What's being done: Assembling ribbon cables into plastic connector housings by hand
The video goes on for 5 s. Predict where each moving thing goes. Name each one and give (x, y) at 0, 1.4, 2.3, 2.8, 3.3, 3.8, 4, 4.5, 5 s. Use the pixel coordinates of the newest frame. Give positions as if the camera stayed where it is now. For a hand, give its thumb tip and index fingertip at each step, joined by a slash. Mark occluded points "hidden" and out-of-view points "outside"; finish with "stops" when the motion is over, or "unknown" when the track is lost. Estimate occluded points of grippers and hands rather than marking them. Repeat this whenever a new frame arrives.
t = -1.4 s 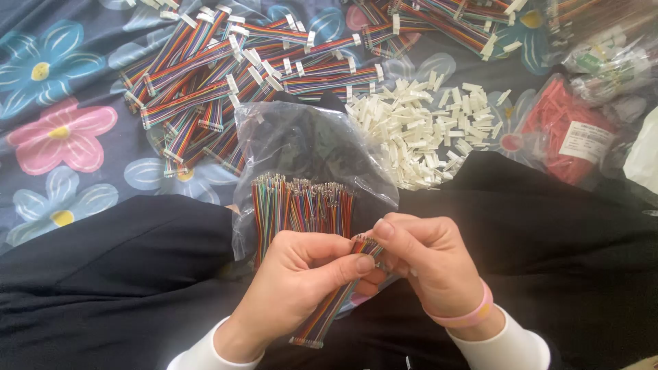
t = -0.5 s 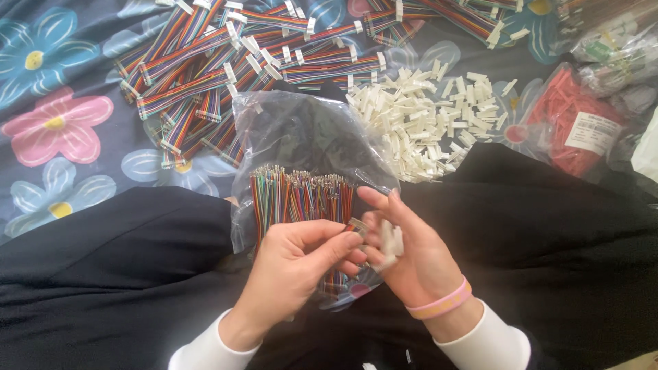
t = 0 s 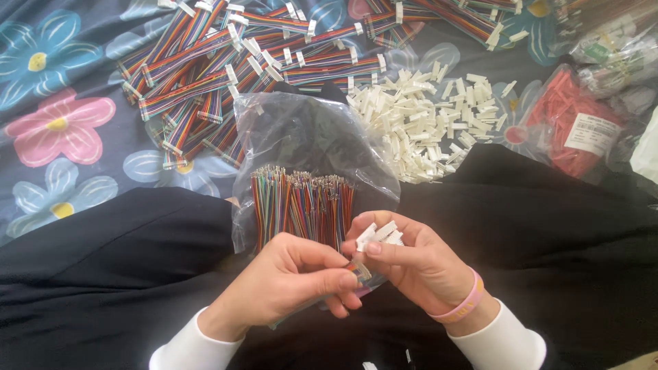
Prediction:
rainbow ribbon cable: (314, 299) (299, 301) (298, 299) (294, 293) (348, 269) (346, 268) (349, 272) (344, 270) (342, 265)
handful of white connector housings: (383, 236) (397, 253) (405, 255) (403, 254) (402, 251) (399, 252) (398, 250) (397, 261) (387, 264)
white connector housing: (366, 235) (367, 261) (367, 265) (363, 265) (361, 264) (359, 262) (360, 264) (356, 263) (351, 263)
left hand: (348, 282)/(356, 286) (351, 284)/(353, 297) (352, 285)/(353, 296) (346, 283)/(347, 293) (347, 283)/(345, 295) (346, 284)/(347, 293) (349, 289)/(349, 299) (336, 278)/(338, 299) (335, 273)/(330, 301)
right hand: (375, 251)/(359, 224) (381, 267)/(366, 261) (379, 270)/(366, 265) (373, 269)/(360, 262) (372, 268)/(361, 257) (368, 268)/(359, 260) (371, 267)/(364, 262) (362, 273)/(353, 266) (354, 273)/(347, 266)

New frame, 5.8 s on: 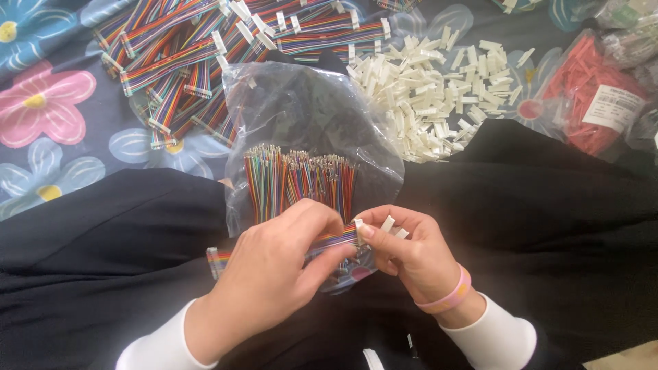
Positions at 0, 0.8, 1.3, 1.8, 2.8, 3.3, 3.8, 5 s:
rainbow ribbon cable: (288, 249) (285, 239) (150, 79) (129, 43) stops
rainbow ribbon cable: hidden hidden hidden (341, 238) (335, 200) (334, 230) (339, 277) (338, 284)
handful of white connector housings: (394, 228) (393, 227) hidden hidden (405, 272) (394, 285) (425, 222) hidden
white connector housing: (359, 228) (360, 227) (218, 72) (175, 29) stops
left hand: (344, 252)/(335, 235) (346, 248)/(342, 242) (249, 145)/(248, 126) (343, 249)/(329, 271) (343, 209)/(364, 219) (318, 175)/(339, 167) (358, 246)/(375, 240) (363, 251)/(378, 245)
right hand: (366, 234)/(359, 228) (368, 229)/(361, 224) (353, 261)/(353, 269) (351, 286)/(361, 300) (366, 283)/(360, 284) (359, 296)/(350, 303) (384, 215)/(358, 222) (372, 221)/(359, 231)

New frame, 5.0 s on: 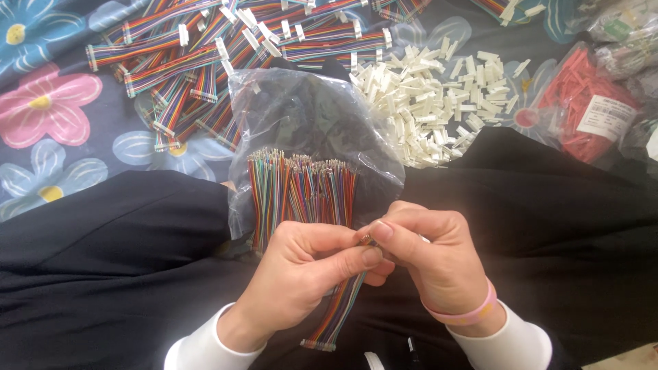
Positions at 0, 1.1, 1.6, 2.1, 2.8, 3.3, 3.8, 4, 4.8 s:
rainbow ribbon cable: (344, 293) (341, 254) (364, 248) (361, 251) (381, 271) (304, 278) (305, 277) (305, 277) (358, 252)
handful of white connector housings: hidden (400, 234) (396, 249) (404, 248) hidden hidden hidden hidden (418, 244)
white connector housing: hidden hidden (383, 234) (372, 246) (376, 254) (380, 248) stops
left hand: (371, 261)/(385, 254) (349, 225)/(361, 219) (363, 259)/(375, 270) (363, 260)/(375, 270) (368, 276)/(383, 280) (362, 266)/(361, 278) (361, 265)/(360, 279) (361, 267)/(358, 279) (357, 262)/(358, 274)
right hand: (380, 230)/(366, 239) (407, 211)/(369, 196) (393, 235)/(358, 225) (382, 261)/(362, 247) (386, 272)/(368, 260) (393, 254)/(377, 250) (392, 253)/(375, 249) (391, 254)/(376, 251) (386, 255)/(371, 250)

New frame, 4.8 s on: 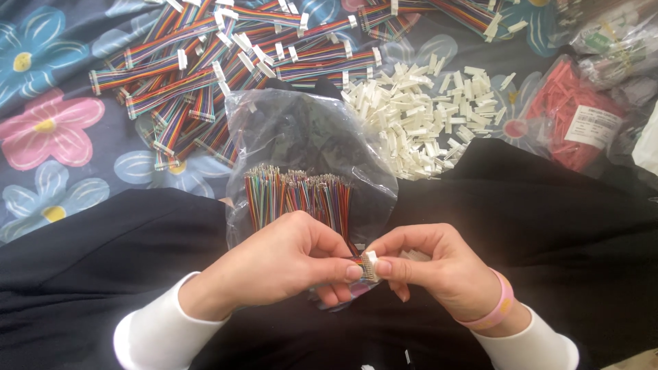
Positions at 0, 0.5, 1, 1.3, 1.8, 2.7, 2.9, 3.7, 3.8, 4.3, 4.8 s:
rainbow ribbon cable: (355, 265) (352, 261) (303, 304) (304, 302) (306, 294) (293, 270) (287, 272) (287, 265) (286, 264) (286, 264) (286, 271)
handful of white connector housings: (413, 256) (409, 258) (407, 257) (405, 266) (405, 260) hidden hidden (404, 263) (401, 263) (399, 257) (393, 260)
white connector housing: (372, 261) (366, 256) (367, 255) (362, 265) (365, 261) (373, 253) (372, 253) (370, 257) (369, 256) (366, 249) (357, 253)
left hand: (353, 275)/(355, 287) (350, 270)/(347, 288) (354, 273)/(363, 289) (348, 277)/(344, 299) (343, 272)/(341, 296) (340, 252)/(334, 259) (347, 260)/(338, 266) (344, 267)/(343, 268) (343, 268)/(343, 269) (344, 267)/(333, 271) (335, 276)/(325, 284)
right hand: (382, 268)/(368, 263) (373, 264)/(365, 258) (373, 266)/(364, 259) (367, 277)/(360, 270) (372, 272)/(363, 267) (379, 265)/(367, 260) (379, 262)/(369, 255) (369, 266)/(362, 262) (366, 266)/(360, 260) (368, 258)/(360, 249) (364, 263)/(355, 251)

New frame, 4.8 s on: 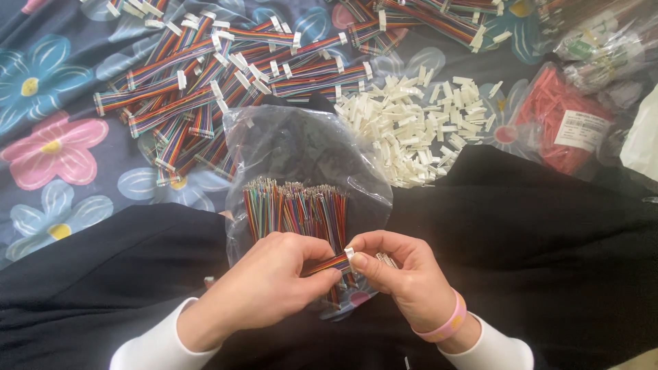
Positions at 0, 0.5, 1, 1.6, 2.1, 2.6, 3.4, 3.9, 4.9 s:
rainbow ribbon cable: (283, 274) (288, 268) (294, 301) (343, 273) (344, 274) (189, 113) (166, 124) stops
rainbow ribbon cable: hidden hidden hidden hidden hidden hidden (323, 262) (338, 230) (349, 207)
white connector housing: (350, 255) (361, 253) (354, 262) (355, 259) (356, 261) (294, 193) (210, 99) stops
left hand: (330, 278)/(321, 286) (336, 267)/(342, 257) (330, 272)/(334, 283) (336, 269)/(332, 271) (337, 270)/(330, 271) (201, 101)/(198, 95) (325, 294)/(307, 315) (352, 308)/(378, 292) (363, 276)/(380, 257)
right hand: (358, 264)/(350, 253) (370, 256)/(357, 240) (360, 268)/(351, 269) (361, 266)/(351, 264) (360, 267)/(350, 267) (358, 279)/(368, 286) (333, 321)/(363, 336) (362, 308)/(351, 319) (369, 288)/(366, 308)

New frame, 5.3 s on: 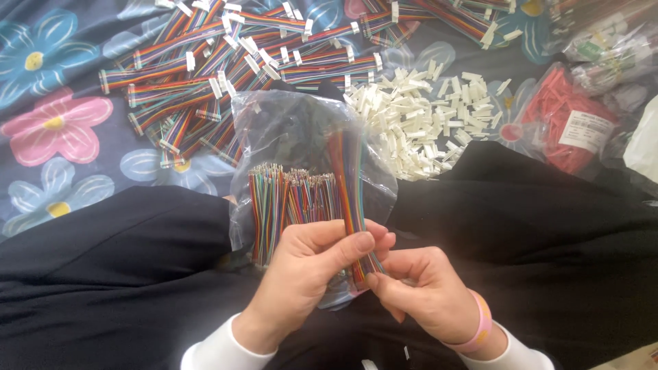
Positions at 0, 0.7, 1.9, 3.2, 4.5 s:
rainbow ribbon cable: (353, 206) (342, 284) (354, 262) (301, 307) (347, 276)
handful of white connector housings: hidden hidden (394, 245) hidden (400, 264)
white connector housing: hidden hidden (366, 252) (373, 269) (364, 271)
left hand: (365, 244)/(381, 233) (369, 252)/(376, 267) (349, 269)/(357, 282) (354, 297)/(352, 309) (348, 289)/(349, 301)
right hand: (370, 283)/(359, 290) (375, 239)/(361, 232) (380, 254)/(360, 227) (382, 271)/(366, 268) (373, 277)/(360, 266)

